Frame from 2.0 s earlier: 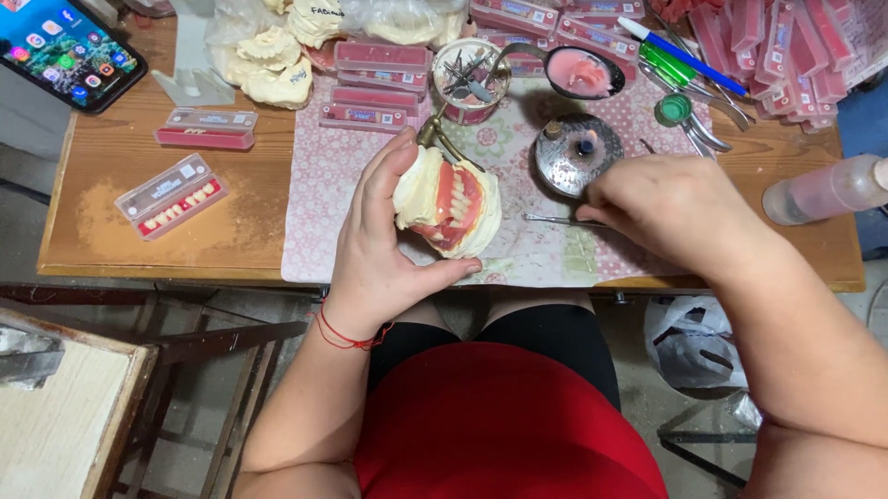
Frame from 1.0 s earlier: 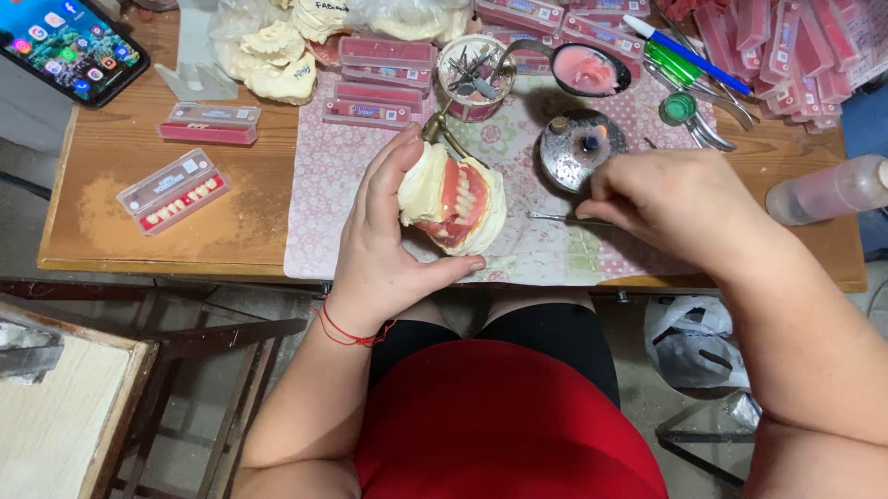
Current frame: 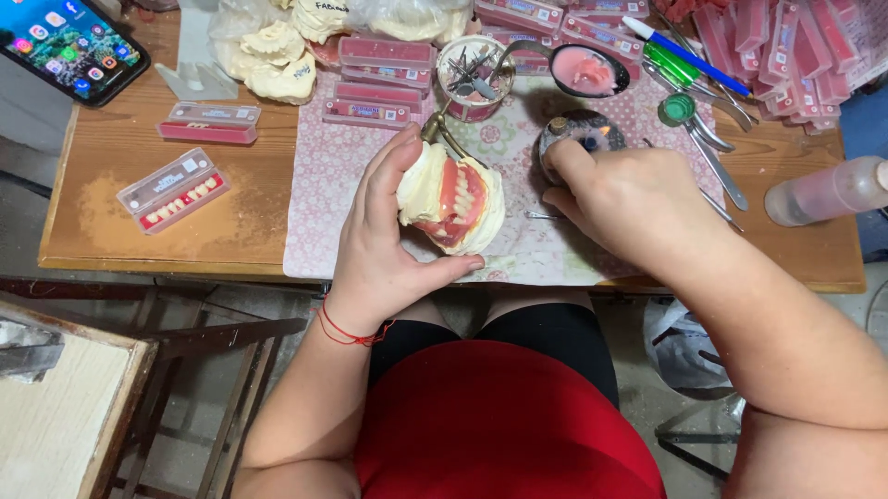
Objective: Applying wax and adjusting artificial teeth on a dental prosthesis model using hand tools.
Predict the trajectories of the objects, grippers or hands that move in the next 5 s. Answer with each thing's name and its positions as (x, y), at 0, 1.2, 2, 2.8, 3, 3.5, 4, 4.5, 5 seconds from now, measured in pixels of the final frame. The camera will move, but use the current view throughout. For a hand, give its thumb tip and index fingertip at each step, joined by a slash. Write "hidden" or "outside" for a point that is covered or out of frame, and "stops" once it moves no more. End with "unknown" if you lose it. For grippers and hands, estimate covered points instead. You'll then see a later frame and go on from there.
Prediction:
brass articulator with denture models: (447, 191) (452, 194) (447, 200) (432, 219) (432, 221) (429, 208) (427, 166) stops
left hand: (482, 258)/(414, 146) (483, 258)/(417, 148) (469, 272)/(418, 162) (393, 230)/(429, 164) (403, 221)/(429, 174) (369, 212)/(422, 151) (385, 141)/(456, 96) (426, 145)/(435, 61) (396, 225)/(364, 206)
right hand: (552, 191)/(573, 161) (618, 55)/(600, 29) (538, 246)/(559, 192) (440, 300)/(464, 212) (440, 300)/(468, 211) (446, 292)/(475, 206) (436, 273)/(465, 198) (439, 263)/(458, 197) (570, 220)/(571, 206)

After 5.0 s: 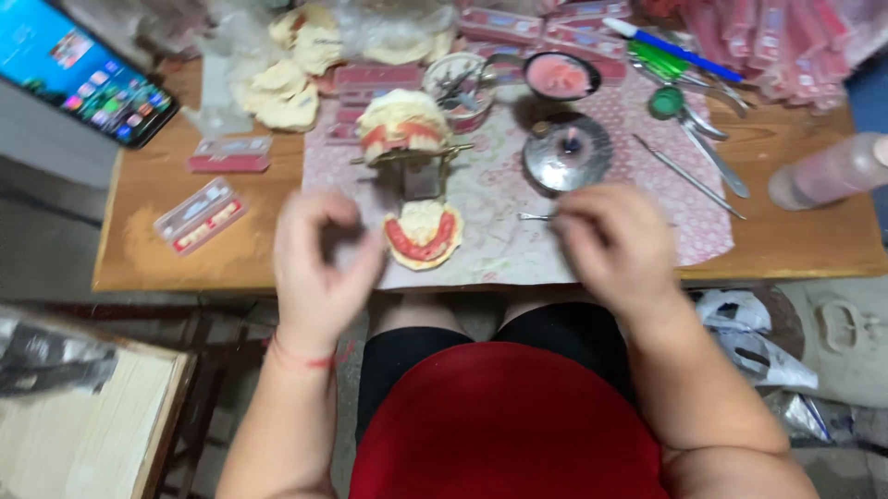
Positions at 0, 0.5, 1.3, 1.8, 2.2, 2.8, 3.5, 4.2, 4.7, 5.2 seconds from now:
metal wax carving tool: (690, 176) (684, 162) (624, 193) (490, 290) (468, 295) (447, 273) (460, 264) (482, 254) (471, 256) (467, 255)
left hand: (384, 232)/(353, 217) (457, 272)/(431, 225) (437, 255)/(417, 231) (425, 250)/(410, 229) (421, 250)/(409, 233) (422, 252)/(410, 235) (425, 255)/(404, 238) stops
right hand: (557, 217)/(555, 204) (706, 192)/(696, 179) (614, 185)/(614, 163) (480, 286)/(494, 287) (461, 282)/(472, 287) (459, 278)/(457, 268) (441, 259)/(453, 263) (464, 251)/(489, 243) (452, 258)/(473, 251) (449, 258)/(471, 254)

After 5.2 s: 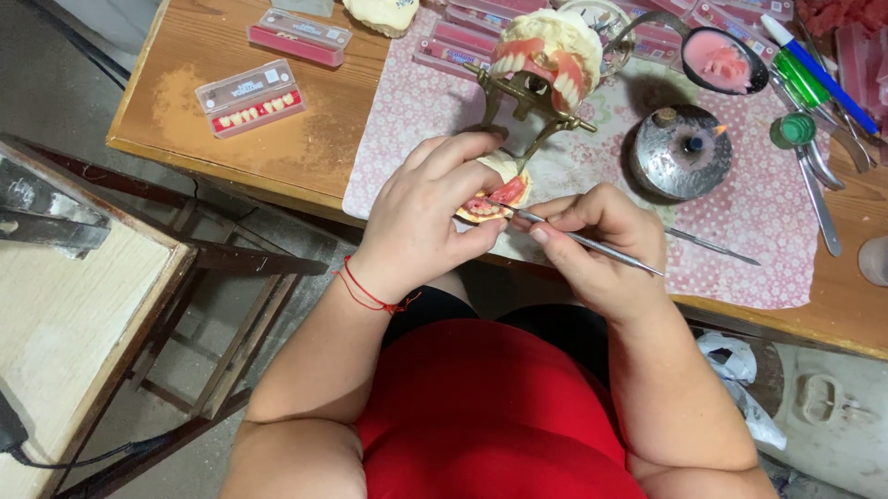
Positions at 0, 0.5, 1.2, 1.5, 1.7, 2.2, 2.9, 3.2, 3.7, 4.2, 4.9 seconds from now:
brass articulator with denture models: (530, 111) (529, 109) (528, 108) (529, 108) (527, 112) (519, 122) (521, 120) (532, 119) (522, 123) stops
metal wax carving tool: (577, 237) (572, 248) (546, 256) (547, 258) (584, 256) (683, 250) (632, 239) (643, 250) outside outside (812, 174)
small scrap of pink wax: hidden hidden hidden (519, 184) (543, 171) (601, 198) hidden hidden hidden (771, 77) hidden
left hand: (500, 223)/(489, 191) (502, 224)/(495, 185) (507, 223)/(500, 181) (507, 221)/(500, 186) (507, 225)/(497, 186) (517, 218)/(505, 163) (516, 219)/(507, 155) (515, 221)/(510, 158) (512, 219)/(513, 156) (518, 214)/(515, 158) (513, 222)/(502, 138)
right hand: (536, 233)/(561, 235) (533, 240)/(552, 247) (524, 244)/(544, 253) (525, 245)/(544, 252) (556, 234)/(585, 249) (635, 218)/(655, 231) (629, 225)/(632, 224) (633, 209)/(628, 197) (793, 38)/(869, 40) (808, 59)/(858, 78) (815, 213)/(788, 197)

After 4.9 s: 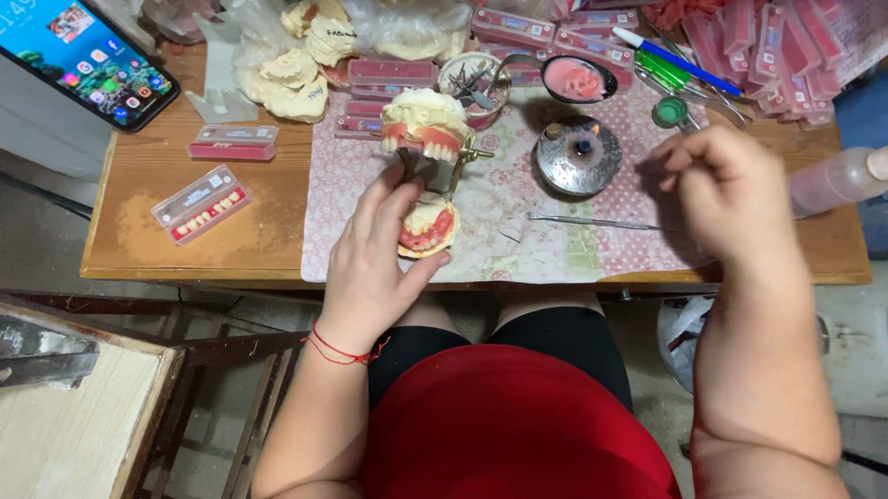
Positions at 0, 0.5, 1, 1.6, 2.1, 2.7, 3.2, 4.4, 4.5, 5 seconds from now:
metal wax carving tool: (674, 150) (664, 183) (617, 190) (617, 190) (617, 190) (617, 190) hidden (531, 193) (546, 187) (684, 217)
single artificial tooth: hidden hidden hidden hidden hidden (264, 324) hidden hidden hidden (265, 213)
left hand: (446, 253)/(414, 186) (431, 268)/(389, 203) (239, 278)/(226, 333) (212, 219)/(193, 226) (200, 215)/(197, 221) (267, 315)/(267, 315) outside/(280, 479) (176, 325)/(164, 330) (182, 290)/(177, 296) (212, 213)/(222, 210)
right hand: (699, 177)/(673, 171) (659, 176)/(670, 170) (599, 222)/(605, 239) (606, 209)/(606, 223) (597, 211)/(598, 229) (475, 329)/(469, 330) (341, 429)/(346, 425) (532, 194)/(537, 196) (560, 197)/(562, 191) (672, 211)/(681, 175)

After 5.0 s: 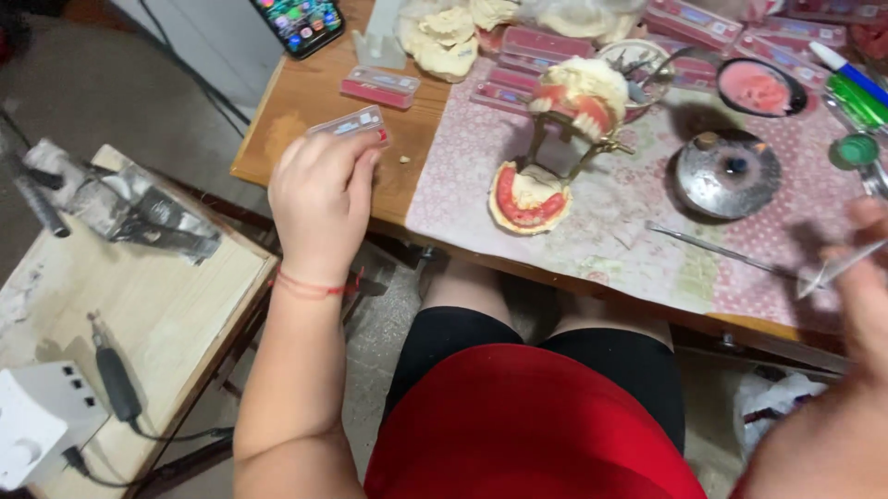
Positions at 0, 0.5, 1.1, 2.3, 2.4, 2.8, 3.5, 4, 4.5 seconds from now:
brass articulator with denture models: (561, 143) (553, 145) (582, 144) (568, 144) stops
metal wax carving tool: (846, 265) (839, 206) (838, 195) (822, 204) stops
left hand: (372, 145)/(379, 144) (560, 130)/(585, 46) (592, 75)/(592, 57) (568, 79)/(562, 43) (568, 79)/(564, 46) stops
right hand: (831, 254)/(857, 216) (851, 198)/(818, 189) (845, 184)/(815, 177) (831, 197)/(810, 189) stops

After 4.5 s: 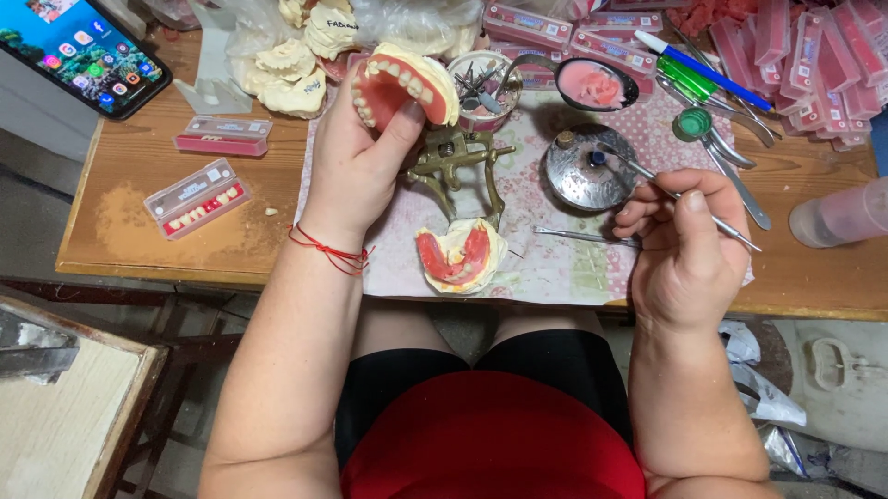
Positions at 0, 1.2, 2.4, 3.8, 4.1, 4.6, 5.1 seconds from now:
brass articulator with denture models: (444, 169) (434, 162) (435, 160) (435, 160) (432, 163) (431, 182) (436, 178)
metal wax carving tool: (680, 198) (542, 295) (542, 290) (551, 291) (644, 241) (721, 170) (674, 201)
left hand: (418, 102)/(408, 76) (406, 96)/(395, 85) (405, 93)/(397, 85) (409, 97)/(398, 85) (403, 99)/(395, 84) (421, 121)/(413, 100) (428, 126)/(420, 104)
right hand: (686, 193)/(668, 184) (550, 314)/(522, 287) (552, 311)/(521, 287) (561, 314)/(530, 290) (650, 250)/(636, 223) (712, 180)/(696, 155) (676, 215)/(668, 201)

